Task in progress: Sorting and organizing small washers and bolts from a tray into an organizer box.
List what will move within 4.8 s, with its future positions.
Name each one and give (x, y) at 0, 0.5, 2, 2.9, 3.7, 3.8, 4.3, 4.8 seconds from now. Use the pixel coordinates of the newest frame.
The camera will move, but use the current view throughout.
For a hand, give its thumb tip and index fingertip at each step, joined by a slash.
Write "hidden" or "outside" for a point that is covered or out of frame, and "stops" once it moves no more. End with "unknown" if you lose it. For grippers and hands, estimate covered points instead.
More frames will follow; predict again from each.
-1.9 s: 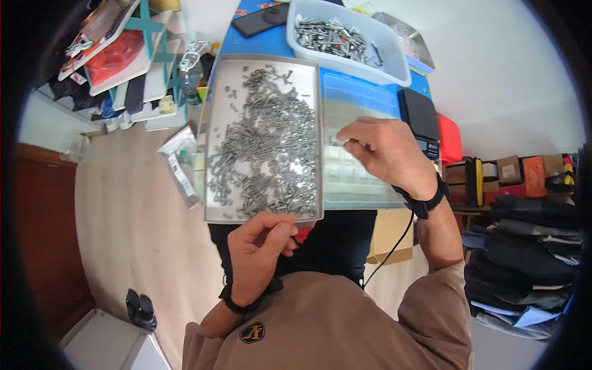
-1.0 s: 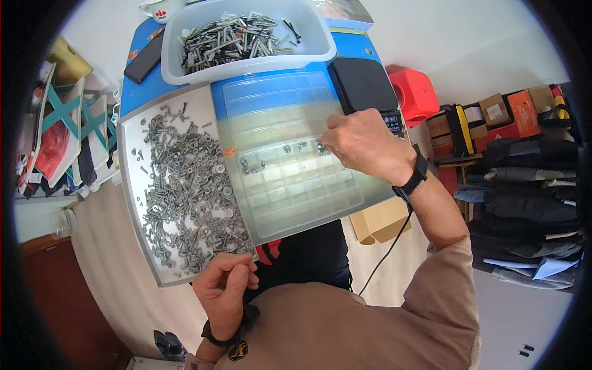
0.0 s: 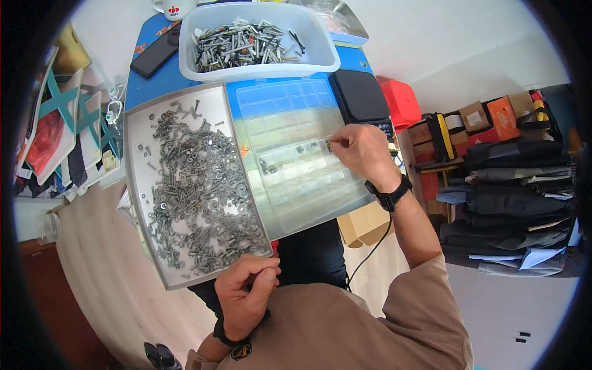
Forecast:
left hand: (272, 270)/(276, 263) (276, 268)/(281, 260) (303, 145)/(302, 141) (307, 143)/(306, 139) (310, 143)/(311, 140) (309, 143)/(311, 141) (316, 147)/(316, 143) (316, 144)/(318, 143)
right hand: (337, 144)/(338, 142) (344, 143)/(340, 140) (351, 217)/(354, 212) stops

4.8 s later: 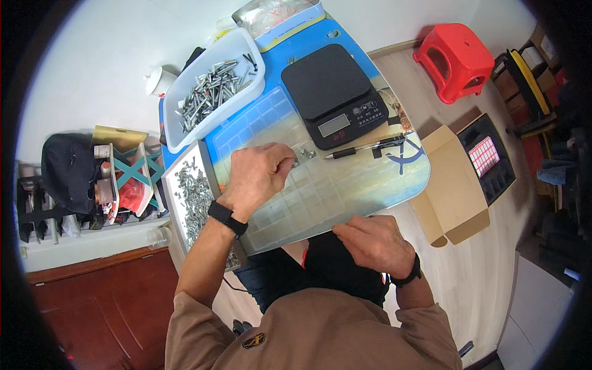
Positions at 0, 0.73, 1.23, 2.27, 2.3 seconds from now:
left hand: (287, 160)/(289, 158) (288, 162)/(290, 154) (289, 159)/(291, 155) (284, 188)/(283, 183) (291, 183)/(290, 177)
right hand: (346, 235)/(339, 228) (340, 209)/(324, 198) (339, 216)/(326, 208) (342, 218)/(336, 211) (343, 219)/(336, 212)

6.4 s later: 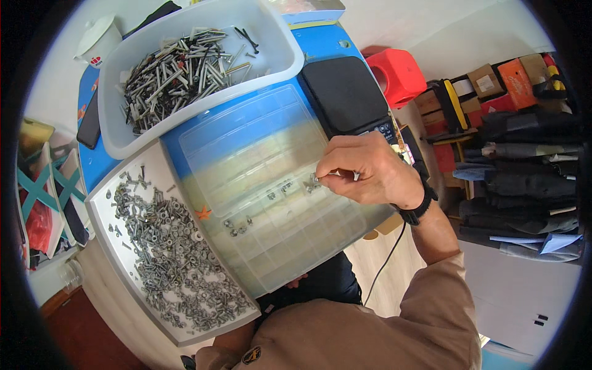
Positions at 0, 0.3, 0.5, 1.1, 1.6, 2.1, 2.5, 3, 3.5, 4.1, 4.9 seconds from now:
silver flange nut: (315, 178) (340, 194) (361, 221) (382, 202) (336, 190) (316, 183) (307, 190) (305, 190) (305, 186) (317, 185) (346, 207)
right hand: (330, 177)/(329, 174) (348, 196)/(349, 191) (367, 224)/(373, 221) (384, 208)/(380, 195) (346, 195)/(344, 186) (339, 190)/(332, 182) (326, 182)/(330, 180) (320, 185)/(323, 182) (323, 182)/(327, 181) (326, 181)/(323, 177) (352, 203)/(345, 202)

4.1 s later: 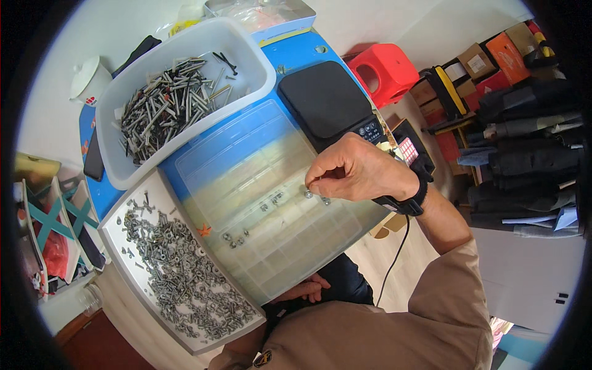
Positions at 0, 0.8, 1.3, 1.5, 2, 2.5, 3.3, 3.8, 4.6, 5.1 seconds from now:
silver flange nut: (308, 193) (333, 208) (340, 269) (335, 278) hidden hidden (331, 289) (329, 289) (330, 282) (328, 261)
silver flange nut: (302, 193) (302, 193) (302, 193) (302, 193) (302, 193) (302, 193) (302, 193) (302, 191) (338, 223) (340, 263)
left hand: (318, 287)/(326, 288) (315, 282)/(323, 283) (338, 296)/(347, 287) (330, 280)/(344, 286) (338, 289)/(341, 303) (339, 295)/(349, 298) (331, 291)/(344, 296) (329, 291)/(343, 295) (325, 287)/(346, 285) (319, 270)/(348, 272)
right hand: (317, 188)/(314, 185) (342, 207)/(336, 206) (346, 264)/(345, 263) (344, 276)/(342, 274) (347, 287)/(337, 283) (349, 262)/(346, 255) (319, 186)/(322, 185) (319, 185)/(321, 182) (345, 220)/(340, 217) (349, 257)/(344, 256)

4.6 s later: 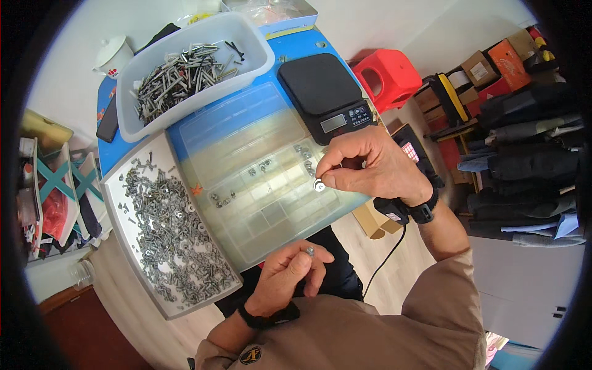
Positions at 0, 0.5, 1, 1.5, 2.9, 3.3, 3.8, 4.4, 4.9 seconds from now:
silver flange nut: (310, 251) (310, 230) (308, 235) (315, 255) hidden (291, 161) stops
silver flange nut: (319, 185) (320, 230) (313, 234) (318, 247) hidden hidden (285, 155) stops
silver hex nut: (305, 153) (305, 153) (305, 153) (305, 153) (305, 153) (305, 153) (305, 153) (300, 152) (321, 178)
left hand: (304, 253)/(328, 259) (298, 233)/(330, 244) (298, 228)/(318, 245) (307, 247)/(315, 263) (315, 252)/(326, 249) (314, 255)/(324, 251) (312, 257)/(321, 255) (310, 256)/(318, 253) (305, 242)/(314, 239)
right hand: (325, 182)/(321, 179) (329, 222)/(323, 220) (320, 236)/(305, 230) (325, 252)/(305, 245) (319, 181)/(314, 172) (305, 170)/(296, 157) (316, 154)/(314, 149) (311, 155)/(316, 155) (329, 183)/(329, 176)

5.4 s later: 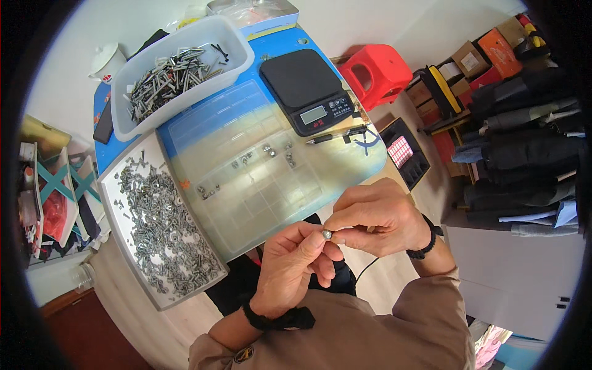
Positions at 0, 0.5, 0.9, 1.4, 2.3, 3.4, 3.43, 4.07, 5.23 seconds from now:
silver hex nut: (327, 235) (333, 238) (319, 227) (305, 220) (300, 216) (285, 137) stops
left hand: (313, 232)/(328, 234) (318, 234)/(329, 238) (308, 227)/(317, 230) (296, 221)/(305, 224) (292, 218)/(304, 222) (315, 261)/(326, 252) (314, 264)/(325, 254) (284, 271)/(290, 263) (276, 265)/(283, 262)
right hand: (336, 235)/(330, 227) (341, 243)/(333, 231) (330, 211)/(324, 202) (306, 146)/(303, 144) (301, 170)/(292, 158) (295, 144)/(288, 135) (294, 144)/(288, 136) (302, 163)/(301, 159) (300, 142)/(293, 134)

